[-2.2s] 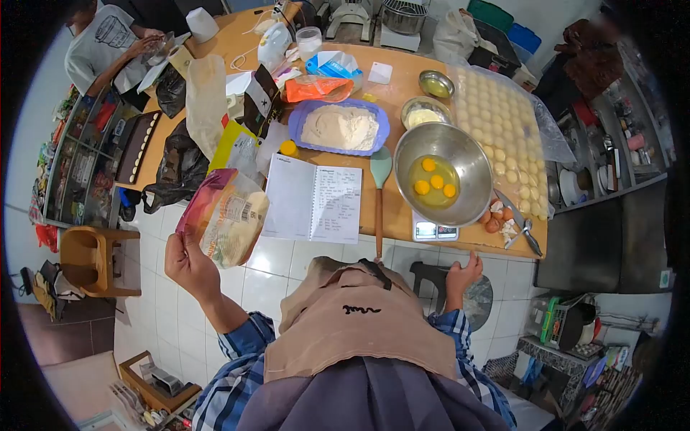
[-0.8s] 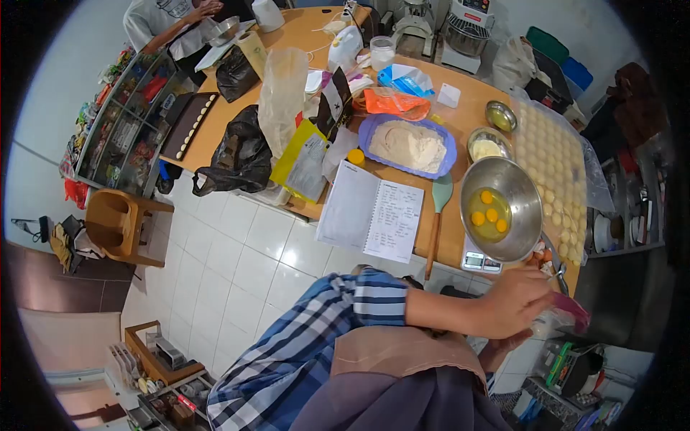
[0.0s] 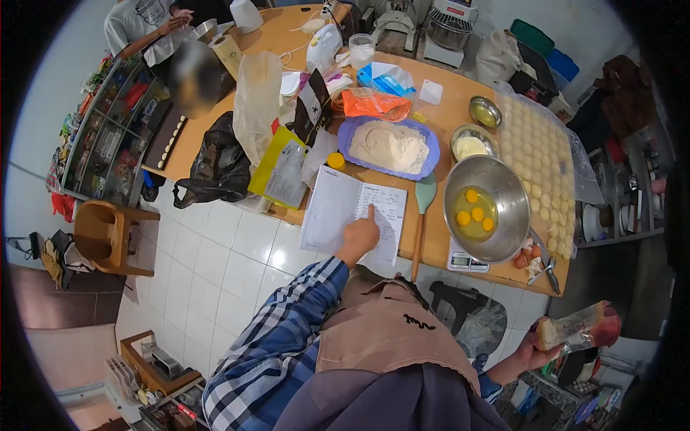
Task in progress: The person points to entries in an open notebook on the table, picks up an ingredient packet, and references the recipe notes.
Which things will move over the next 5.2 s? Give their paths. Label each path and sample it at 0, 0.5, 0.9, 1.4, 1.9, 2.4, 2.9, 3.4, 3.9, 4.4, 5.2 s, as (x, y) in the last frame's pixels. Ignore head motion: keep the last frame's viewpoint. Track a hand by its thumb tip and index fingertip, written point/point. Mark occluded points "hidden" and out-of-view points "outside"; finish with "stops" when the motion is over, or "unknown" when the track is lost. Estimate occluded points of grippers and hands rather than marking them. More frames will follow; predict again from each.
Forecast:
clear sugar packet with pink top: (577, 329) (573, 314) (563, 301) (544, 252) (533, 242) (533, 248) (537, 248) (540, 238) (539, 248) (541, 238) (543, 248)
left hand: (376, 228)/(369, 206) (373, 228)/(370, 204) (382, 230)/(373, 212) (522, 275)/(522, 261) (519, 278)/(520, 264) (523, 290)/(522, 264) (521, 303)/(526, 261) (517, 308)/(521, 256) (517, 311)/(519, 261) (521, 301)/(522, 253) (517, 302)/(523, 254)
right hand: (559, 345)/(563, 325) (555, 336)/(555, 317) (550, 324)/(547, 305) (549, 278)/(561, 279) (547, 267)/(556, 265) (548, 276)/(558, 275) (555, 275)/(564, 274) (558, 267)/(568, 265) (559, 277)/(568, 276) (557, 266)/(565, 266) (561, 276)/(573, 273)

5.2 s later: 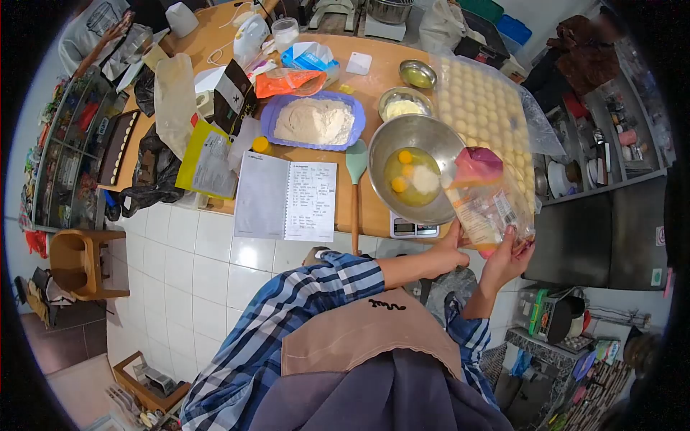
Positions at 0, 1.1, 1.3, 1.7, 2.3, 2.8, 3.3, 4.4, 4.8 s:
clear sugar packet with pink top: (488, 200) (487, 200) (490, 202) (488, 202) (486, 204) (486, 199) (476, 184) (488, 191) (477, 182)
right hand: (513, 228)/(530, 225) (514, 231)/(527, 228) (517, 233)/(527, 231) (514, 234)/(526, 232) (511, 237)/(526, 235) (511, 230)/(525, 227) (502, 210)/(515, 208) (513, 218)/(523, 214) (504, 211)/(515, 206)

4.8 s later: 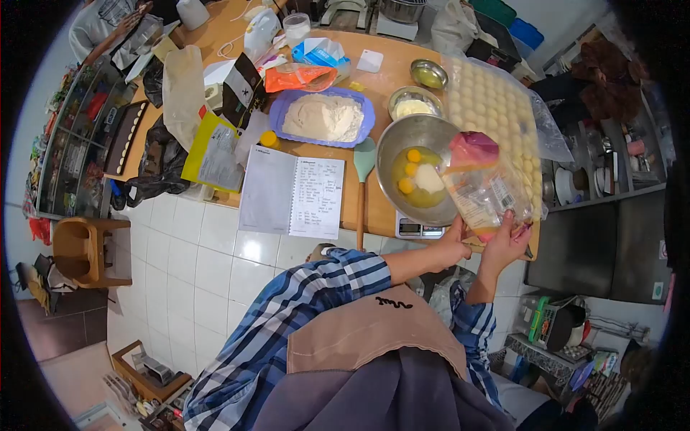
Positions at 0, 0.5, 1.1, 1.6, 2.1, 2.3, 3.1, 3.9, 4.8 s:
clear sugar packet with pink top: (485, 185) (499, 193) (494, 201) (499, 197) (486, 184) (484, 189) (496, 194) (489, 190) (489, 203)
right hand: (511, 215)/(522, 211) (522, 226)/(536, 224) (518, 231)/(531, 225) (522, 224)/(533, 222) (509, 211)/(520, 206) (508, 218)/(521, 213) (523, 223)/(533, 221) (513, 217)/(525, 213) (517, 230)/(528, 225)

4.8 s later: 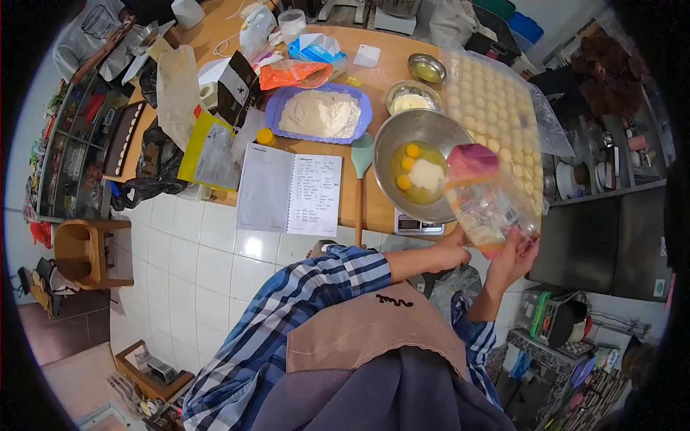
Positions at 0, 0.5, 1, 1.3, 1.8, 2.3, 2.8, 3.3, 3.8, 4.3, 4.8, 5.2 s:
clear sugar packet with pink top: (488, 199) (476, 177) (490, 186) (493, 194) (497, 194) (493, 195) (492, 197) (496, 198) (490, 198) (494, 197) (492, 198) (500, 198)
right hand: (518, 227)/(529, 222) (507, 205)/(516, 200) (516, 216)/(526, 212) (520, 227)/(533, 223) (524, 231)/(538, 229) (521, 230)/(533, 225) (518, 230)/(529, 226) (521, 234)/(536, 230) (514, 231)/(527, 225) (522, 232)/(534, 230) (518, 233)/(531, 228) (528, 236)/(539, 234)

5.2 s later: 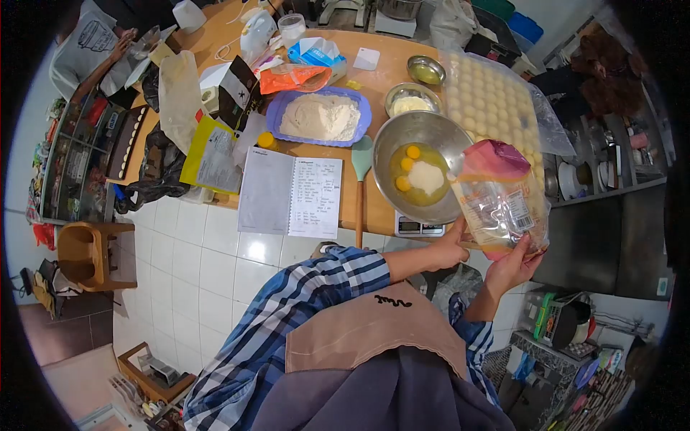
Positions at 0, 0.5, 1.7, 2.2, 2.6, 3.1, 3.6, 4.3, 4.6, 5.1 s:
clear sugar packet with pink top: (499, 198) (503, 197) (442, 141) (401, 136) (219, 94) (233, 85) (244, 98) (247, 104) stops
left hand: (465, 259)/(472, 209) (463, 257)/(468, 205) (439, 189)/(422, 145) (354, 160)/(360, 150) (198, 111)/(202, 103) (222, 97)/(224, 91) (233, 105)/(223, 98) (310, 210)/(299, 181) (312, 209)/(302, 179) (311, 209)/(302, 174)
right hand: (527, 236)/(538, 233) (530, 236)/(545, 235) (461, 184)/(440, 172) (397, 166)/(374, 159) (402, 190)/(376, 189) (427, 216)/(400, 212) (430, 217)/(404, 214) (429, 219)/(405, 217) (432, 226)/(409, 224) (453, 223)/(434, 218)

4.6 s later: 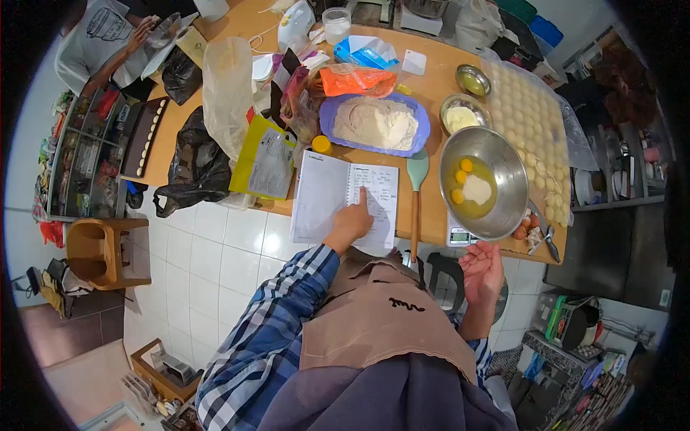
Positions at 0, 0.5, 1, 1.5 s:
right hand: (499, 246)/(480, 244) (517, 244)/(502, 239) (514, 197)/(512, 198) (298, 177)/(299, 178)

